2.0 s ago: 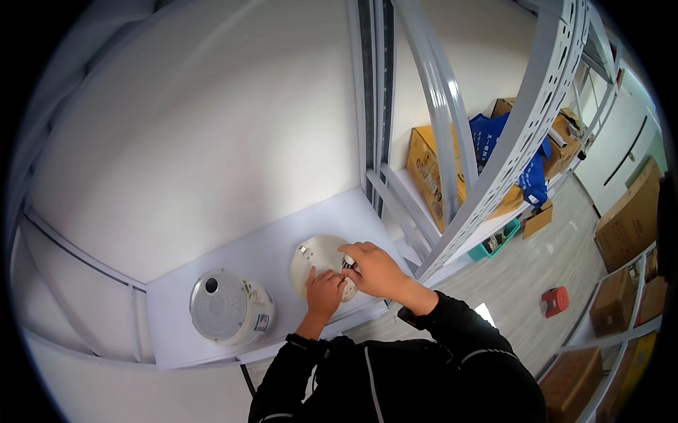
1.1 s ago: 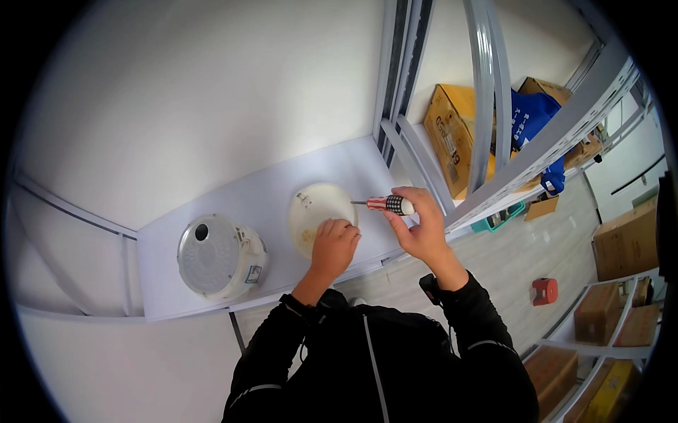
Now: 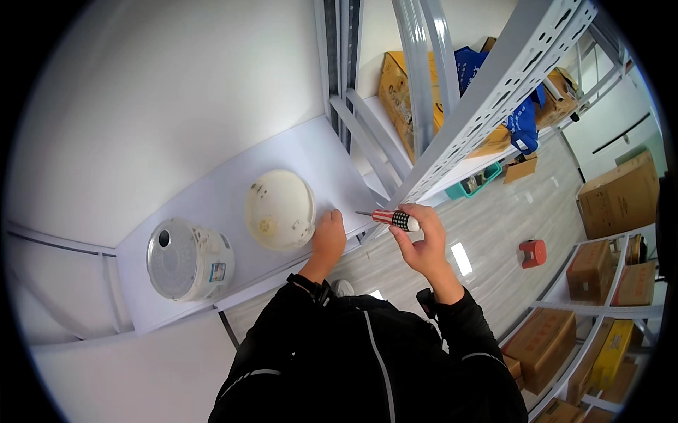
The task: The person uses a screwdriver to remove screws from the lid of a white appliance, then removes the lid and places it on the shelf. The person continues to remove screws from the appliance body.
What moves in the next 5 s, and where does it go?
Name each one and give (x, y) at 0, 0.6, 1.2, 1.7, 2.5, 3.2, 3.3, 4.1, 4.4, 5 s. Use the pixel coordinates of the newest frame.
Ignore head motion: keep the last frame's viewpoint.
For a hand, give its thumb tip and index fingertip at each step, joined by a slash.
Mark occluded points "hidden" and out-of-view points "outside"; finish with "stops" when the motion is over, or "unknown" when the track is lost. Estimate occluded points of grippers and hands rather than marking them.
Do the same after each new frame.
screwdriver with red, black and white handle: (392, 219) (388, 220) (393, 220) (375, 215) (321, 237) (321, 239) (321, 240) (324, 237) (341, 239) (356, 219)
small cream valve cap: (267, 226) (267, 226) (267, 226) (269, 224) (273, 221) (273, 221) (273, 222) (297, 241) (314, 243) (295, 234)
small translucent white disc: hidden hidden hidden hidden hidden hidden hidden (303, 239) (322, 242) (338, 219)
left hand: (339, 221)/(338, 218) (341, 218)/(340, 216) (344, 224)/(338, 209) (281, 229)/(274, 215) (279, 231)/(272, 216) (282, 231)/(273, 213) (281, 231)/(272, 212) (314, 259)/(306, 224) (326, 261)/(321, 225) (304, 244)/(293, 223)
right hand: (392, 227)/(403, 209) (390, 228)/(399, 209) (393, 226)/(405, 204) (370, 219)/(373, 190) (314, 244)/(315, 228) (315, 246)/(317, 235) (315, 246)/(317, 235) (306, 240)/(313, 237) (327, 240)/(330, 237) (346, 218)/(349, 217)

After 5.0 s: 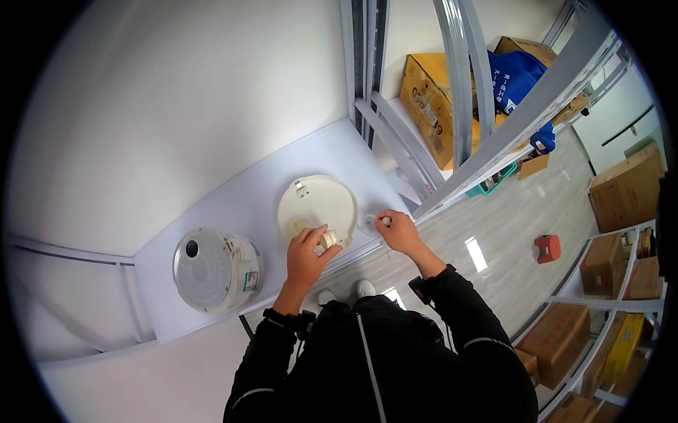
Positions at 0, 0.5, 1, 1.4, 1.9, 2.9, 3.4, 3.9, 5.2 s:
screwdriver with red, black and white handle: (386, 221) (383, 219) (385, 236) (385, 238) (386, 215) (380, 211) (361, 213) (360, 214) (355, 220)
small cream valve cap: (328, 239) (330, 241) (369, 236) (374, 236) (379, 215) hidden hidden hidden hidden
left hand: (337, 248)/(325, 228) (342, 251)/(329, 230) (373, 244)/(371, 213) (373, 247)/(375, 214) (364, 238)/(360, 211) (344, 259)/(335, 229) (344, 251)/(339, 224) stops
right hand: (376, 221)/(377, 220) (374, 220)/(380, 213) (374, 244)/(375, 227) (376, 247)/(374, 227) (377, 222)/(383, 207) (373, 220)/(368, 186) (354, 220)/(363, 199) (353, 222)/(360, 201) (351, 228)/(354, 205)

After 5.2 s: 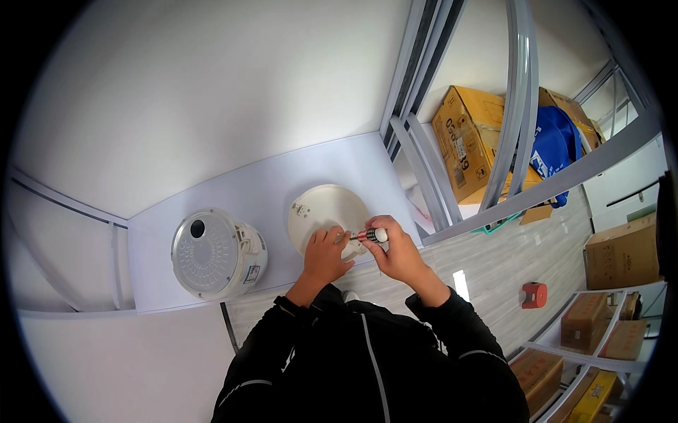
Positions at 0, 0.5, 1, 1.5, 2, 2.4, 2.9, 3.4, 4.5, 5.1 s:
screwdriver with red, black and white handle: (371, 236) (369, 233) (364, 239) (363, 241) (365, 241) (362, 242) (363, 242) (360, 241) (400, 221) (428, 238)
left hand: (351, 262)/(350, 235) (351, 261)/(350, 236) (346, 257)/(351, 235) (345, 257)/(350, 235) (341, 255)/(351, 237) (353, 253)/(350, 235) (349, 246)/(349, 238) (348, 240)/(346, 236) (362, 242)/(365, 237) (368, 243)/(372, 246)
right hand: (365, 243)/(374, 221) (368, 240)/(375, 224) (370, 242)/(372, 227) (359, 246)/(366, 235) (371, 243)/(367, 225) (360, 247)/(360, 228) (358, 248)/(359, 224) (360, 252)/(356, 229) (401, 230)/(411, 208) (426, 247)/(438, 227)

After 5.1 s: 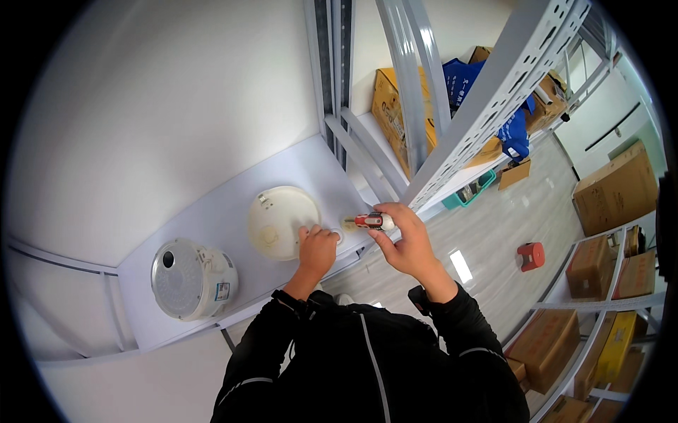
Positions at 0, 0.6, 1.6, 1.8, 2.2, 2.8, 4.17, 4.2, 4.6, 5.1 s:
screwdriver with red, black and white handle: (371, 221) (357, 223) (351, 223) (357, 224) (340, 231) (313, 236) (307, 233) (306, 234) (297, 246) (296, 245)
left hand: (330, 242)/(335, 243) (324, 242)/(324, 228) (314, 238)/(300, 228) (321, 241)/(302, 225) (316, 254)/(302, 234) (315, 263)/(302, 242) (311, 264)/(304, 241) (311, 264)/(304, 241) (310, 266)/(303, 241) (304, 267)/(299, 244)
right hand: (372, 231)/(377, 208) (358, 234)/(360, 210) (353, 233)/(353, 209) (358, 234)/(357, 211) (338, 242)/(344, 217) (312, 243)/(313, 223) (306, 239)/(309, 220) (308, 237)/(311, 219) (300, 250)/(294, 239) (300, 240)/(303, 227)

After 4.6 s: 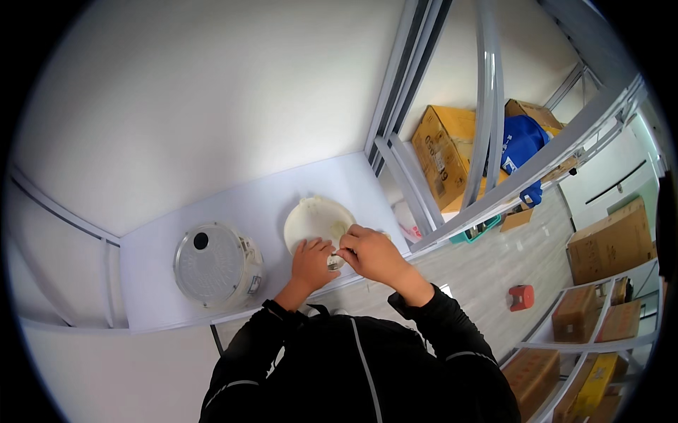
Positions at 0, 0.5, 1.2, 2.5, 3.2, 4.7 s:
left hand: (336, 274)/(333, 249) (329, 274)/(328, 251) (329, 275)/(328, 250) (326, 258)/(326, 252) (330, 256)/(327, 248) (326, 260)/(327, 251)
right hand: (343, 256)/(340, 245) (342, 247)/(347, 235) (333, 257)/(345, 238) (336, 246)/(345, 226) (336, 247)/(334, 226) (337, 245)/(339, 221)

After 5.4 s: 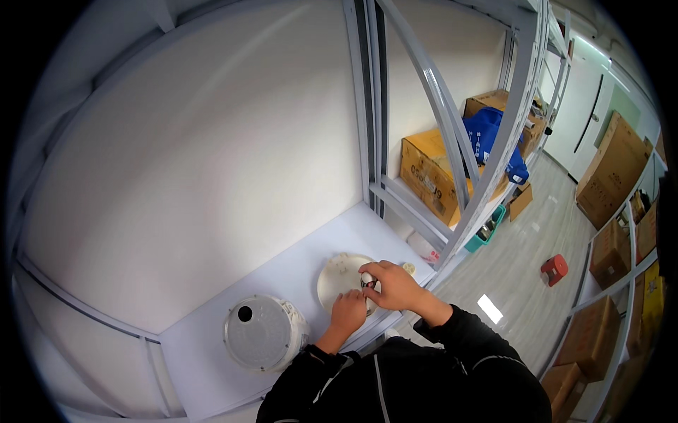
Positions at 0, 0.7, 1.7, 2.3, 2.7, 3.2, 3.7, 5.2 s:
screwdriver with red, black and white handle: (369, 283) (394, 270) (425, 253) (425, 254) (396, 259) (382, 280) (386, 284) (378, 290)
left hand: (364, 301)/(362, 300) (360, 304)/(358, 303) (395, 285)/(392, 284) (393, 289)/(386, 276) (373, 317)/(359, 290) (375, 320)/(368, 298) (379, 316)/(370, 295) unknown
right hand: (368, 290)/(363, 272) (392, 276)/(397, 257) (427, 261)/(424, 242) (427, 262)/(423, 242) (396, 267)/(393, 247) (381, 288)/(381, 268) (383, 292)/(387, 272) (371, 296)/(379, 281)

